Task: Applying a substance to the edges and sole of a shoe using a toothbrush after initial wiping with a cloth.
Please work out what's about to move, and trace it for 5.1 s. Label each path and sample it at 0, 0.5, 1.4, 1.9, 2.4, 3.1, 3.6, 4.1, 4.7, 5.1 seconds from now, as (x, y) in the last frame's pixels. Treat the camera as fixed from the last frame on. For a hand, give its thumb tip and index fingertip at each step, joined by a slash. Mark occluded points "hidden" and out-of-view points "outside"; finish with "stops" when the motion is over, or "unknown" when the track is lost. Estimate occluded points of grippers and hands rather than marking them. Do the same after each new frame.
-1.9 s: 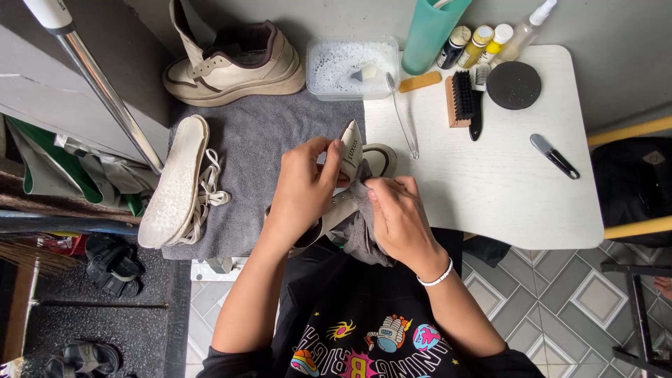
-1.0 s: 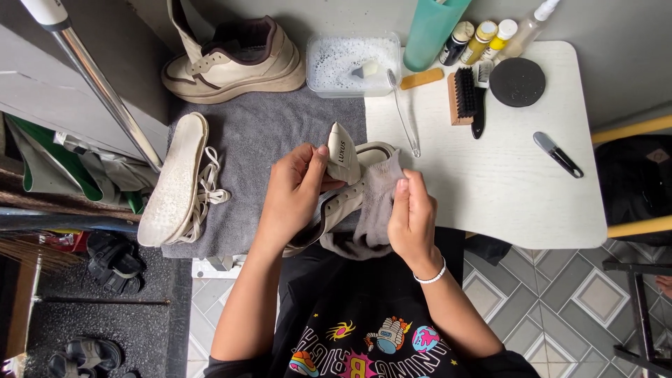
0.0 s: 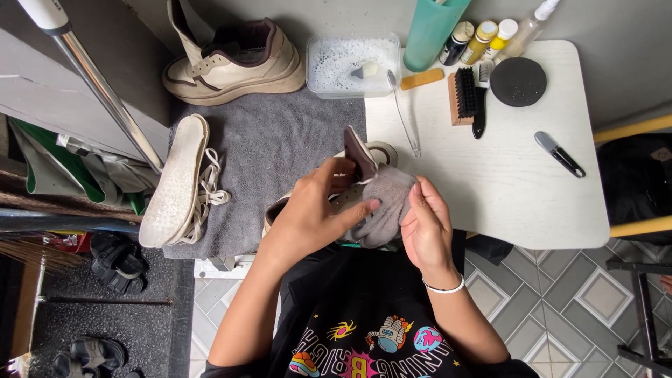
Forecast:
beige and brown sneaker: (334, 191) (330, 195) (330, 195) (330, 195) (330, 195) (332, 196) (331, 196) (330, 184) (321, 151) (326, 158)
gray wiping cloth: (382, 208) (387, 222) (418, 257) (455, 269) (592, 207) (515, 208) (520, 210) stops
left hand: (376, 210)/(355, 168) (364, 231)/(358, 227) (386, 262)/(378, 276) (435, 322)/(456, 296) (342, 270)/(351, 255) (326, 241)/(305, 252) (316, 215)/(308, 175) (298, 199)/(301, 196) (321, 214)/(323, 198) (304, 218)/(253, 178)
right hand: (418, 191)/(401, 181) (415, 217)/(398, 225) (484, 259)/(472, 245) (459, 277)/(484, 242) (611, 204)/(661, 204) (463, 259)/(497, 205) (322, 231)/(362, 202) (383, 189)/(394, 190) (372, 178)/(380, 166) (380, 177)/(381, 158)

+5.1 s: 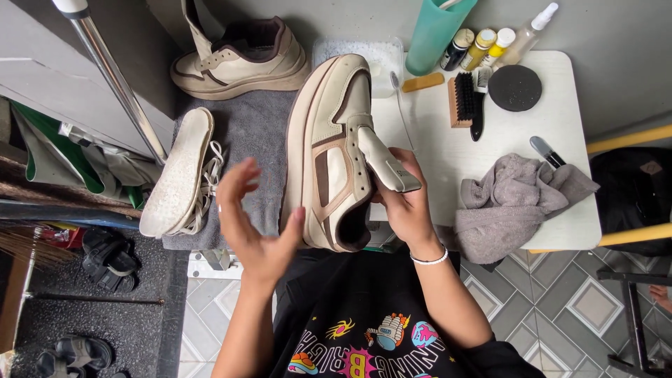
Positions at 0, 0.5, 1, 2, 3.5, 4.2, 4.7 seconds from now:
beige and brown sneaker: (328, 152) (326, 148) (314, 167) (303, 159) (294, 177) (295, 165) (296, 162)
pink long-handled brush: (449, 4) (449, 4) (449, 4) hidden outside outside (496, 11)
left hand: (307, 205)/(259, 164) (325, 204)/(310, 188) (287, 208)/(296, 198) (282, 200)/(288, 191) (275, 197)/(284, 181) (274, 183)/(292, 168) (267, 177)/(287, 162)
right hand: (380, 172)/(382, 154) (383, 173)/(394, 150) (414, 173)/(405, 181) (347, 234)/(350, 218) outside outside (533, 34)/(514, 17)

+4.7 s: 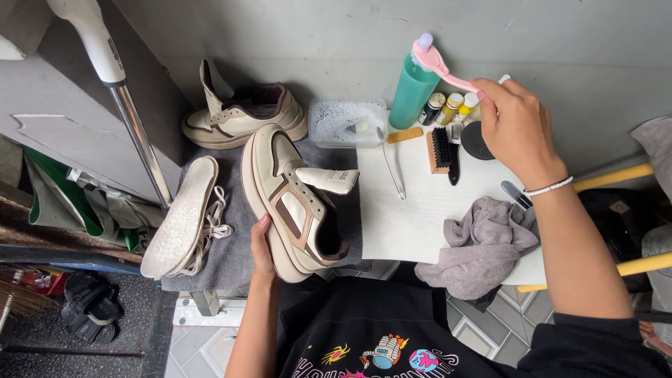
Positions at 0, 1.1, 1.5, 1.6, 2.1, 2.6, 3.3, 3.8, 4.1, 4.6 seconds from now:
beige and brown sneaker: (291, 203) (294, 203) (307, 205) (318, 202) (319, 194) (309, 203) (300, 204) (297, 202) (298, 201) (302, 199)
pink long-handled brush: (458, 81) (458, 86) (456, 85) (456, 89) (455, 87) (449, 80) (358, 125) stops
left hand: (264, 217)/(283, 203) (270, 216)/(289, 204) (290, 217)/(303, 204) (302, 217)/(308, 198) (304, 211)/(309, 199) (294, 209)/(298, 196) (280, 209)/(284, 199) (269, 204)/(295, 198) (271, 200)/(297, 202) (281, 202)/(299, 201)
right hand: (488, 99)/(472, 86) (490, 106)/(474, 90) (485, 110)/(471, 93) (487, 112)/(474, 92) (479, 109)/(470, 97) (471, 100)/(462, 86) (374, 130)/(369, 136) (379, 133)/(370, 135) (383, 129)/(372, 126) (385, 129)/(373, 127)

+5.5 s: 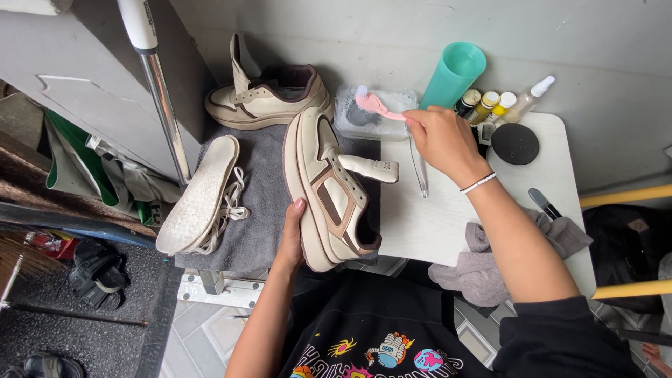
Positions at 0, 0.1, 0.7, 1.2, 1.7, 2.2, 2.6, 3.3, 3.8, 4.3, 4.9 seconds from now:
pink long-handled brush: (393, 114) (395, 109) (394, 133) (385, 142) (396, 138) (393, 137) (382, 173) (363, 200) (352, 213) (366, 185) (369, 207)
left hand: (305, 190)/(319, 196) (305, 187)/(321, 196) (291, 177)/(313, 188) (303, 188)/(318, 195) (302, 186)/(313, 192) (318, 154)/(323, 155) (323, 161)/(333, 159) (324, 163)/(332, 174) (322, 164)/(329, 177) (323, 164)/(328, 181) (316, 183)/(321, 171)
right hand: (414, 122)/(401, 121) (418, 120)/(407, 116) (412, 154)/(402, 138) (405, 170)/(398, 146) (414, 160)/(407, 142) (421, 150)/(405, 140) (411, 192)/(394, 185) (400, 209)/(384, 201) (392, 219)/(374, 211) (399, 210)/(381, 201) (410, 216)/(391, 208)

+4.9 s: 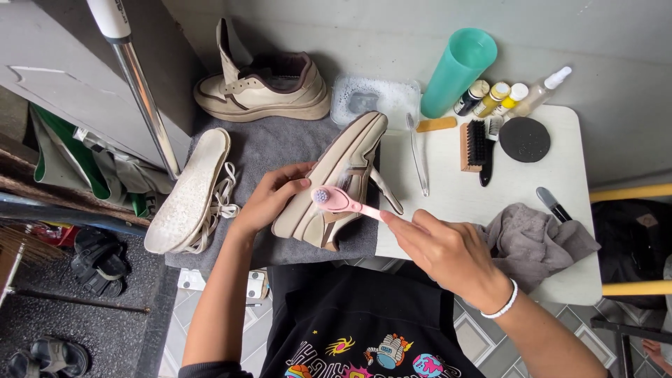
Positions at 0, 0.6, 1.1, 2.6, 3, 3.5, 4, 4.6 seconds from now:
pink long-handled brush: (363, 209) (383, 191) (384, 193) (383, 185) (353, 206) (375, 192) (364, 212) (355, 220)
left hand: (309, 181)/(315, 167) (286, 192)/(305, 196) (286, 193)/(299, 204) (293, 187)/(293, 222) (291, 186)/(291, 222) (291, 187)/(290, 224) (285, 184)/(284, 220) (285, 184)/(285, 219)
right hand: (406, 219)/(386, 211) (412, 215)/(395, 209) (411, 218)/(395, 210) (407, 215)/(395, 210) (393, 222)/(375, 211) (401, 215)/(387, 207) (399, 226)/(384, 221) (397, 229)/(379, 224)

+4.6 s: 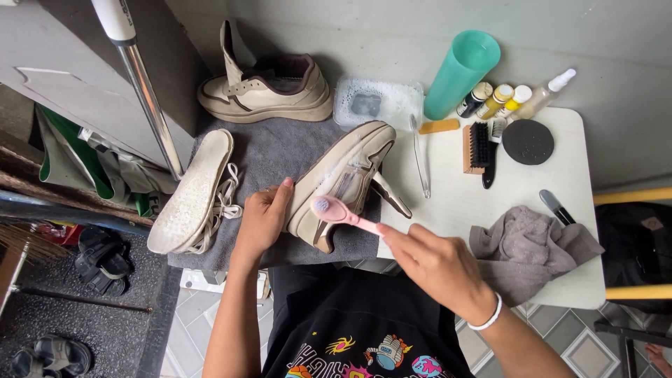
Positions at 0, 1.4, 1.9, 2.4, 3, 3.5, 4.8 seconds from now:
beige and brown sneaker: (338, 187) (341, 194) (340, 193) (338, 189) (340, 191) (335, 202) (335, 202)
pink long-handled brush: (359, 222) (367, 198) (382, 170) (351, 194) (374, 188) (370, 200) (379, 199)
left hand: (289, 184)/(289, 219) (294, 187)/(287, 223) (280, 189)/(302, 208) (276, 189)/(300, 203) (278, 190)/(303, 195) (329, 216)/(334, 233) (483, 282)/(473, 279)
right hand: (401, 231)/(383, 226) (391, 227)/(382, 207) (397, 209)/(386, 192) (384, 218)/(371, 202) (402, 213)/(389, 200) (398, 222)/(391, 208) (412, 213)/(402, 209)

